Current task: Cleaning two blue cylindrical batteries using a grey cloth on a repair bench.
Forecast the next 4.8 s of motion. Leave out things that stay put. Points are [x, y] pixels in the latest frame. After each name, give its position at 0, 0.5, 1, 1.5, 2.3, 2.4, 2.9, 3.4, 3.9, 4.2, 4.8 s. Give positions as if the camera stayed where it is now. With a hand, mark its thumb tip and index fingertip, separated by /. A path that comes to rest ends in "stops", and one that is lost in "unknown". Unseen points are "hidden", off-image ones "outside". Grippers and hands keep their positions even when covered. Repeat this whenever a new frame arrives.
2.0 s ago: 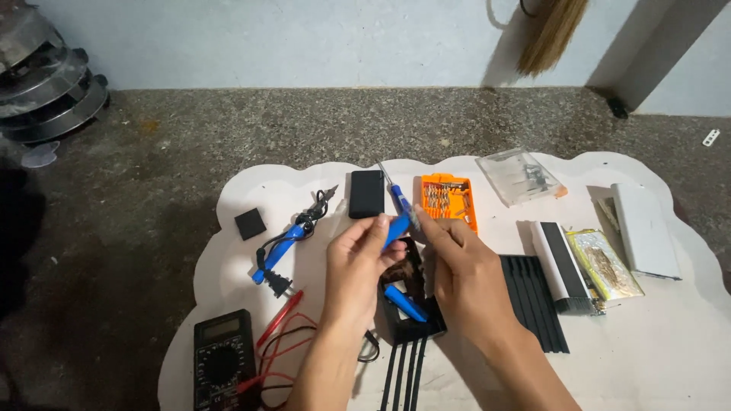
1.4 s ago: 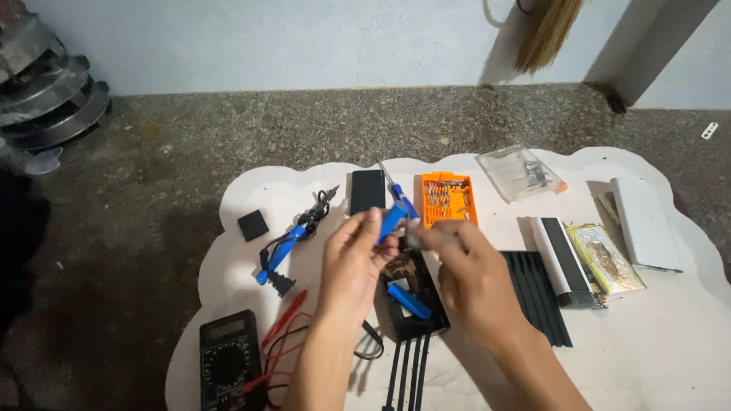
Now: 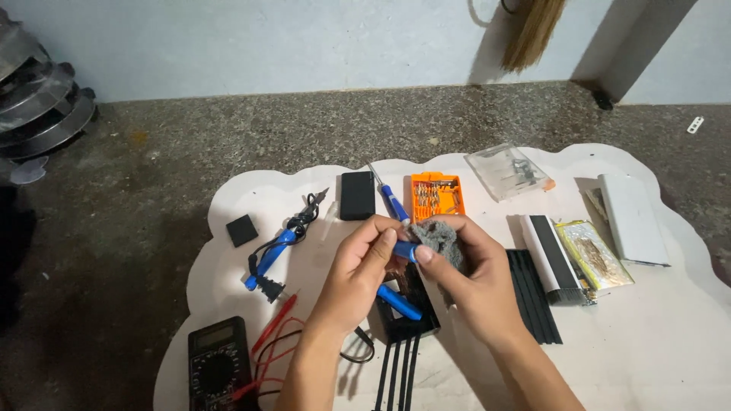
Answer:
blue cylindrical battery: [401, 249] [404, 247] [407, 250] [408, 252] [412, 254] [411, 252] [401, 220] [416, 245] [407, 240] [405, 237] [401, 226]
grey cloth: [440, 244] [445, 243] [444, 246] [445, 247] [442, 242] [447, 244] [457, 233] [430, 220] [429, 211] [423, 204] [438, 216]
left hand: [393, 233]/[406, 241] [392, 233]/[406, 240] [394, 233]/[413, 237] [391, 234]/[409, 239] [401, 237]/[419, 244] [397, 234]/[416, 240] [387, 222]/[391, 213] [418, 246]/[422, 219] [403, 234]/[407, 221] [401, 231]/[403, 220] [400, 238]/[388, 197]
right hand: [420, 251]/[423, 234] [428, 243]/[427, 236] [425, 253]/[426, 231] [428, 258]/[428, 231] [430, 257]/[419, 224] [449, 248]/[423, 220] [461, 218]/[450, 192] [431, 237]/[432, 217] [433, 234]/[430, 216] [434, 227]/[429, 207] [451, 223]/[448, 209]

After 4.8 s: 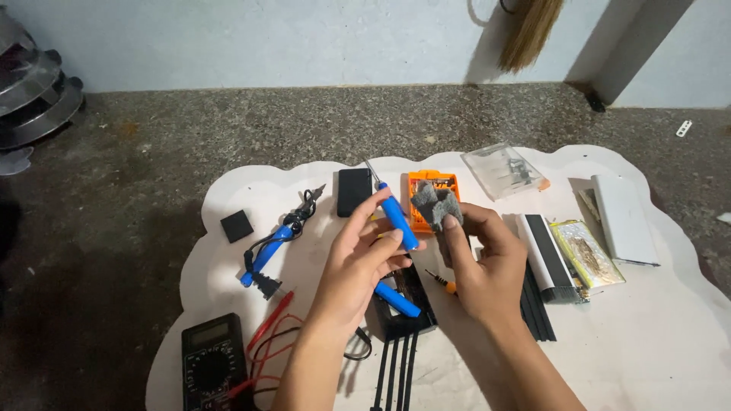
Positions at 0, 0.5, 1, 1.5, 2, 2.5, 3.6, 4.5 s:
grey cloth: [437, 213] [434, 226] [453, 237] [455, 252] [457, 250] [456, 249] [468, 265] [463, 242]
left hand: [399, 235]/[387, 194] [392, 220]/[382, 210] [384, 221]/[391, 206] [389, 227]/[383, 192] [391, 229]/[379, 192] [393, 228]/[377, 196] [389, 224]/[383, 202] [400, 231]/[387, 215]
right hand: [450, 221]/[447, 207] [437, 218]/[433, 221] [467, 218]/[456, 203] [410, 250]/[421, 235] [415, 246]/[426, 235] [420, 239]/[426, 232] [475, 215]/[472, 220] [437, 230]/[433, 234]

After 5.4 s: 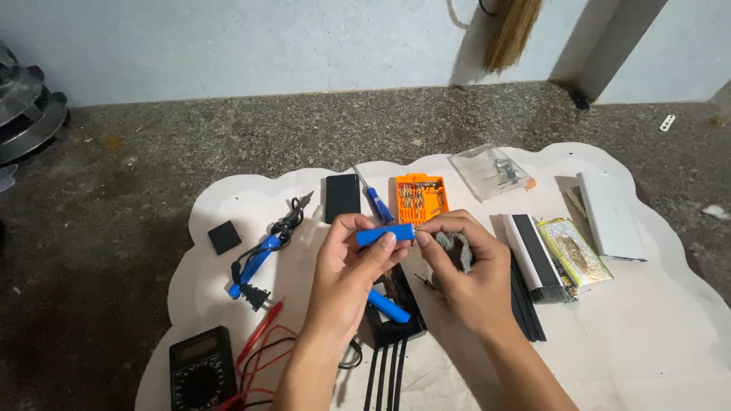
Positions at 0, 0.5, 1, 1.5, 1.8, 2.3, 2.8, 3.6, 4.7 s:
blue cylindrical battery: [385, 235] [387, 236] [388, 236] [388, 237] [389, 237] [380, 253] [313, 211] [389, 258] [397, 263]
blue cylindrical battery: [387, 306] [387, 306] [387, 306] [387, 306] [387, 306] [386, 300] [385, 295] [419, 263] [417, 272]
grey cloth: [455, 249] [459, 249] [456, 252] [455, 253] [456, 254] [448, 262] [456, 280] stops
left hand: [390, 239]/[374, 234] [391, 240]/[376, 236] [389, 240]/[378, 234] [390, 241]/[379, 235] [391, 242]/[379, 235] [370, 238]/[395, 231] [305, 217]/[308, 211] [391, 277]/[394, 242] [410, 280]/[400, 256]
right hand: [422, 237]/[421, 232] [426, 239]/[428, 225] [417, 246]/[417, 225] [416, 245]/[418, 227] [418, 247]/[418, 227] [413, 256]/[416, 241] [379, 306]/[381, 280] [420, 281]/[415, 250] [424, 275]/[430, 243]

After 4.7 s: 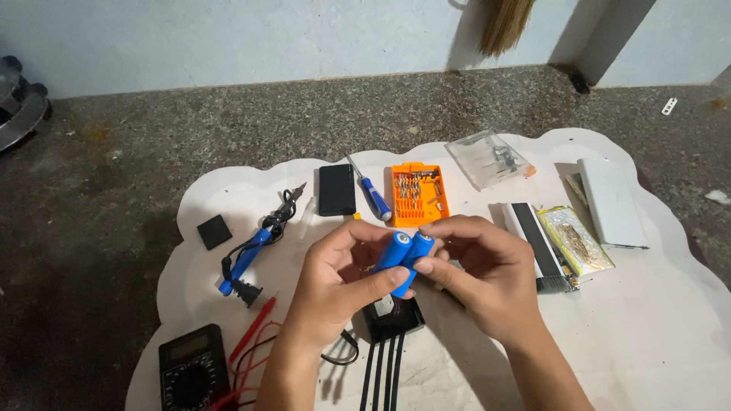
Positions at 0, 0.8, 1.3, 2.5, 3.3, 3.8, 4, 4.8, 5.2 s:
blue cylindrical battery: [392, 255] [387, 239] [382, 236] [364, 223] [337, 209] [338, 208] [345, 208] [333, 207] [335, 207]
blue cylindrical battery: [412, 264] [415, 233] [410, 232] [384, 229] [353, 226] [356, 224] [362, 225] [352, 223] [354, 224]
left hand: [405, 272]/[394, 247] [403, 251]/[394, 225] [395, 247]/[396, 217] [377, 238]/[370, 205] [343, 224]/[339, 199] [344, 223]/[340, 201] [348, 225]/[346, 203] [339, 221]/[334, 200] [341, 221]/[337, 199]
right hand: [420, 266]/[426, 233] [420, 241]/[425, 222] [421, 236]/[414, 223] [443, 217]/[433, 225] [513, 191]/[523, 182] [559, 217]/[575, 205] [517, 256]/[521, 245] [545, 252]/[550, 241] [555, 252]/[555, 241]

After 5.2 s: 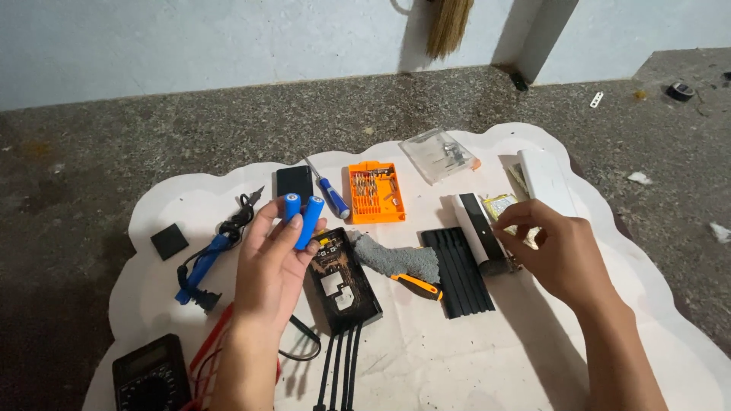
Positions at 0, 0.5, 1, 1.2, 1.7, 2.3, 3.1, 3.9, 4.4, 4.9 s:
blue cylindrical battery: [291, 208] [296, 210] [325, 229] [324, 242] [321, 240] [310, 251] [321, 232] [320, 247] [330, 246] [330, 258]
blue cylindrical battery: [308, 223] [314, 222] [311, 269] [312, 278] [328, 288] [327, 292] [321, 288] [318, 293] [330, 295] [302, 298]
grey cloth: [397, 259] [386, 256] [358, 193] [322, 219] [352, 235] [353, 243] [381, 209] [350, 255] [362, 269] [355, 276]
left hand: [297, 221]/[294, 200] [300, 214]/[308, 198] [309, 213]/[342, 231] [317, 226]/[335, 249] [341, 240]/[335, 233] [335, 233]/[345, 242] [331, 233]/[338, 220] [332, 235]/[335, 250] [346, 248]/[348, 238] [330, 238]/[338, 261]
right hand: [502, 237]/[501, 227] [400, 277]/[399, 253] [358, 211]/[365, 200] [343, 239]/[334, 212] [362, 232]/[354, 227] [361, 233]/[354, 233] [397, 198]/[390, 186] [358, 244]/[356, 236] [364, 235]/[361, 241] [357, 252]/[357, 249]

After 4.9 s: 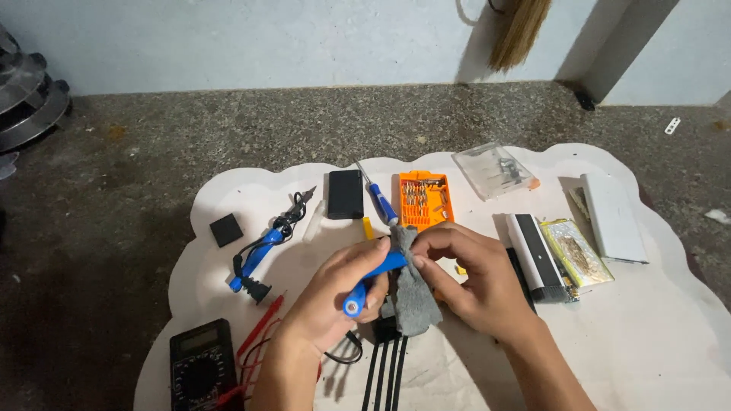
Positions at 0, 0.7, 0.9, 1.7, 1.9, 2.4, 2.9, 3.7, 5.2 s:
blue cylindrical battery: [385, 264] [362, 231] [368, 230] [385, 230] [374, 221] [397, 246] [387, 240] [381, 246] [371, 260]
blue cylindrical battery: [355, 299] [376, 256] [383, 248] [395, 259] [388, 232] [408, 235] [430, 239] hidden hidden
grey cloth: [411, 284] [391, 280] [395, 283] [429, 235] [447, 235] [419, 239] [444, 230] [454, 218] [434, 228]
left hand: [387, 243]/[392, 267] [373, 227]/[372, 218] [380, 232]/[372, 208] [380, 227]/[397, 229] [365, 221]/[387, 205] [415, 253]/[406, 218] [406, 239]/[404, 206] [382, 228]/[398, 224] [418, 252]/[405, 233]
right hand: [416, 261]/[415, 258] [403, 261]/[401, 258] [403, 252]/[398, 252] [447, 225]/[449, 220] [476, 220]/[480, 218] [430, 230]/[429, 220] [454, 211]/[459, 206] [466, 208]/[458, 205] [433, 223]/[427, 216]

